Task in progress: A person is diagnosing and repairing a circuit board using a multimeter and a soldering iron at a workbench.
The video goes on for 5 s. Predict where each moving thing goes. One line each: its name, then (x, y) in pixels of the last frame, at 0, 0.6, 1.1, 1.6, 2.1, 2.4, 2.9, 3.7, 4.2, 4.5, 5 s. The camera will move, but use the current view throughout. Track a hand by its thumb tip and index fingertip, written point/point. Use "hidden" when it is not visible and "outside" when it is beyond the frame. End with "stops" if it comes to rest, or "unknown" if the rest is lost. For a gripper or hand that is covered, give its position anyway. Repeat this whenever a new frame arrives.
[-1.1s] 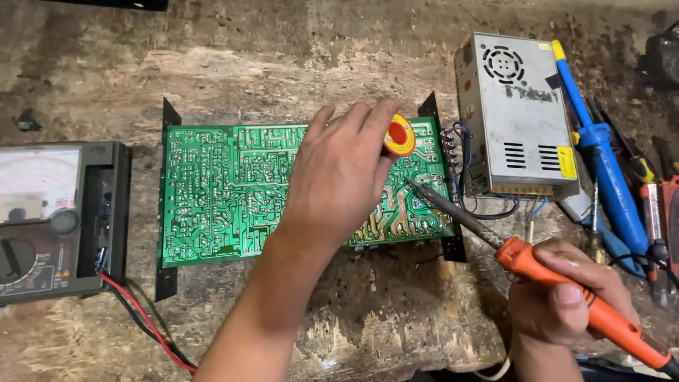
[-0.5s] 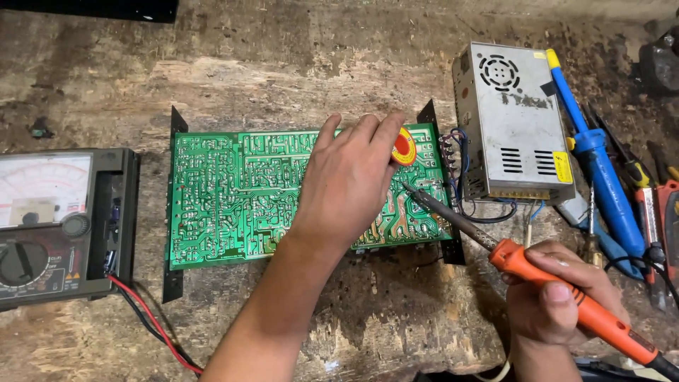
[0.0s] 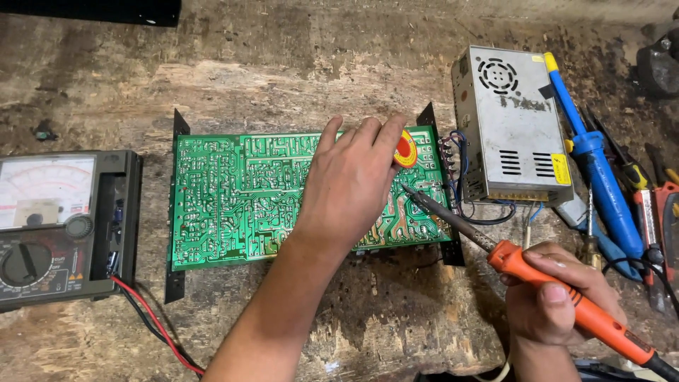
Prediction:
orange soldering iron: (534, 274) (546, 276) (536, 275) (537, 276) (537, 276) (537, 276) (540, 278) (528, 236) (514, 255) (519, 270) outside
yellow and red solder wire spool: (402, 150) (389, 130) (406, 144) (408, 148) (409, 150) (399, 141) (400, 138) (194, 93) (133, 121) (113, 145) hidden
green circuit board with black end brackets: (312, 196) (312, 196) (312, 196) (312, 196) (312, 196) (312, 196) (312, 196) (312, 196) (312, 196) (312, 196) (315, 127)
left hand: (392, 166)/(402, 116) (390, 149)/(381, 98) (403, 163)/(403, 111) (401, 166)/(405, 114) (400, 164)/(408, 115) (397, 161)/(396, 110) (400, 157)/(393, 106) (234, 98)/(181, 59) (156, 136)/(85, 68) (189, 335)/(150, 287) (6, 55)/(14, 89)
right hand: (555, 289)/(546, 266) (570, 292)/(557, 268) (559, 290)/(547, 267) (558, 292)/(545, 266) (559, 292)/(548, 267) (562, 295)/(553, 275) (573, 297)/(560, 277) (471, 270)/(511, 238) (476, 281)/(502, 254) (485, 300)/(508, 279) outside

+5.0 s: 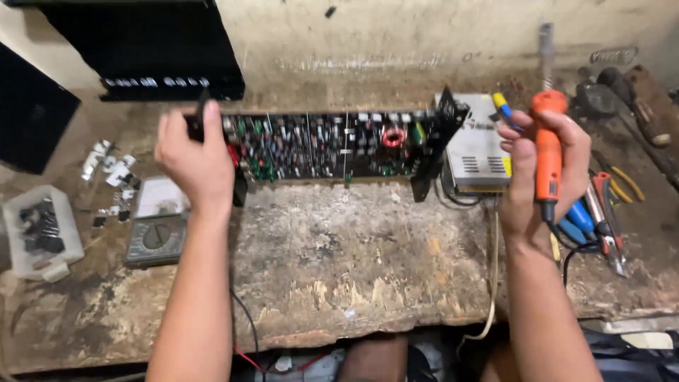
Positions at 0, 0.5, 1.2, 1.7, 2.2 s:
orange soldering iron: (548, 129) (502, 139) (484, 135) (483, 136) (492, 137)
green circuit board with black end brackets: (331, 146) (326, 128) stops
left hand: (208, 105)/(204, 119) (230, 86)/(228, 94) (235, 90)/(233, 101) (239, 94)/(238, 88) (234, 93)/(229, 87)
right hand: (527, 141)/(544, 118) (487, 158)/(502, 140) (467, 150)/(481, 134) (465, 150)/(479, 135) (474, 151)/(487, 134)

